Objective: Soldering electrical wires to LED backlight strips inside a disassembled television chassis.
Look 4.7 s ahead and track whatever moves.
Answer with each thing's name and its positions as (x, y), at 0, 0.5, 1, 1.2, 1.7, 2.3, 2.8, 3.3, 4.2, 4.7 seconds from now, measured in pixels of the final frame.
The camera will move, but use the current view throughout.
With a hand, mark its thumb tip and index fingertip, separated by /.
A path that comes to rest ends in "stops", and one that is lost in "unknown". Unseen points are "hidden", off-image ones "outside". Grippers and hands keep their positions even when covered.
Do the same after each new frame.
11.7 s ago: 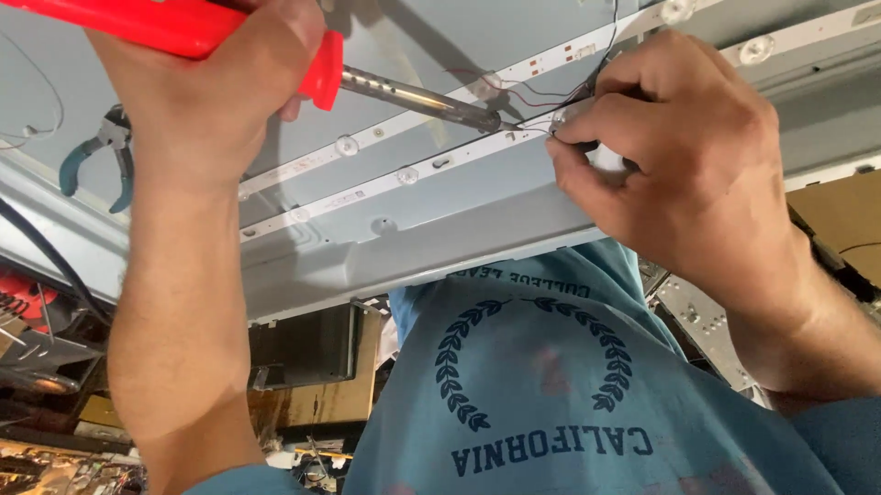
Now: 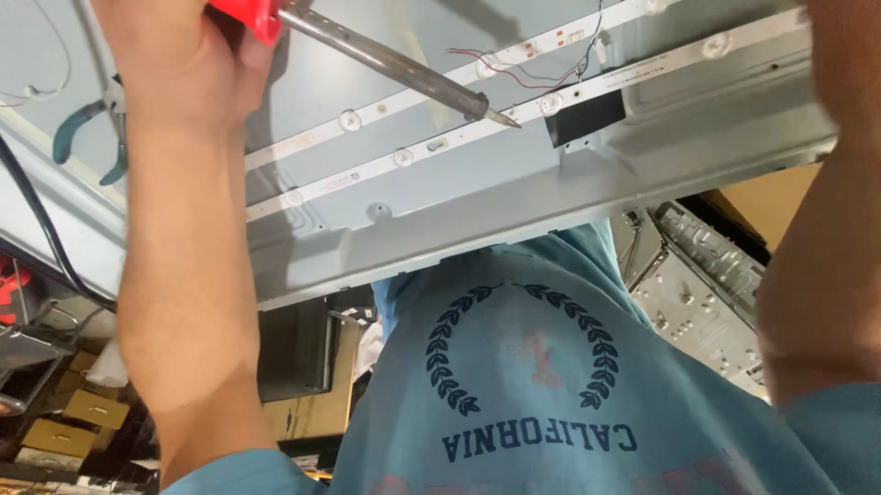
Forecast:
red-handled soldering iron: hidden hidden (213, 239) (386, 269) (373, 309) (431, 303) (395, 294) (442, 260) stops
piece of silver solder wire: hidden hidden hidden hidden (447, 294) (500, 305) (538, 21) (463, 20) (456, 27) (456, 31)

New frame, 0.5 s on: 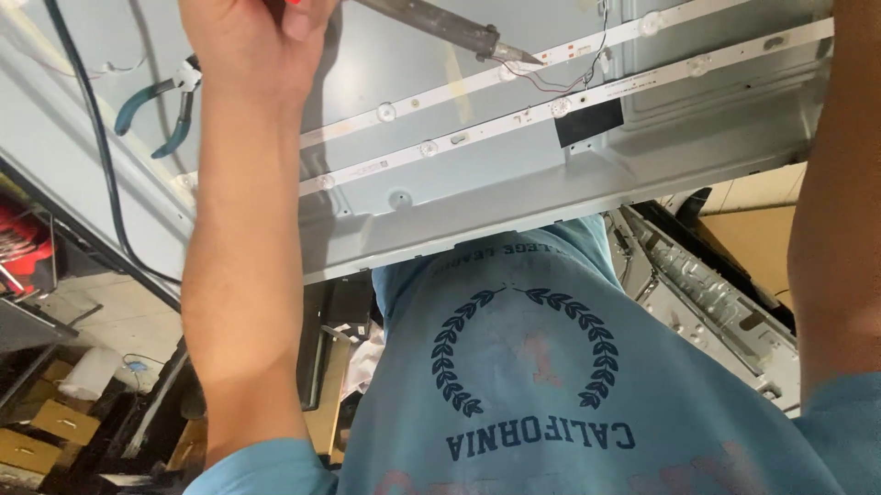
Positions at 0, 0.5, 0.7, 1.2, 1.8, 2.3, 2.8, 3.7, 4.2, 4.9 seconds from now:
red-handled soldering iron: hidden (269, 181) (406, 235) (399, 257) (451, 252) (417, 251) (458, 227) (459, 221) stops
piece of silver solder wire: hidden hidden hidden (465, 247) (511, 258) (551, 25) (488, 23) (481, 30) stops

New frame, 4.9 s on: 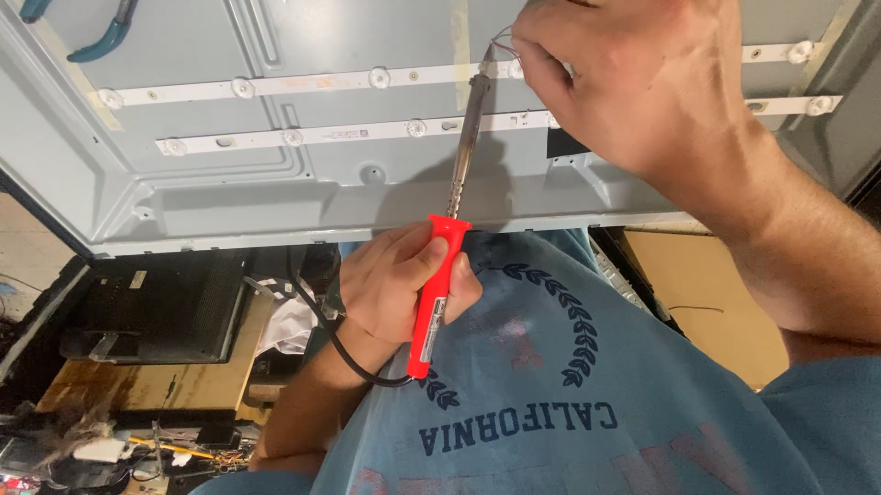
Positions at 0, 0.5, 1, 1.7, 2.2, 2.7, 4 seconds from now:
piece of silver solder wire: (507, 30) (505, 29) (509, 19) (506, 30) (507, 30) (518, 13) (503, 32)
right hand: (565, 18)/(582, 74) (563, 16)/(577, 71) (559, 10)/(569, 66) (559, 14)/(574, 67) (551, 10)/(573, 66) (573, 8)/(582, 63) (547, 15)/(568, 68)

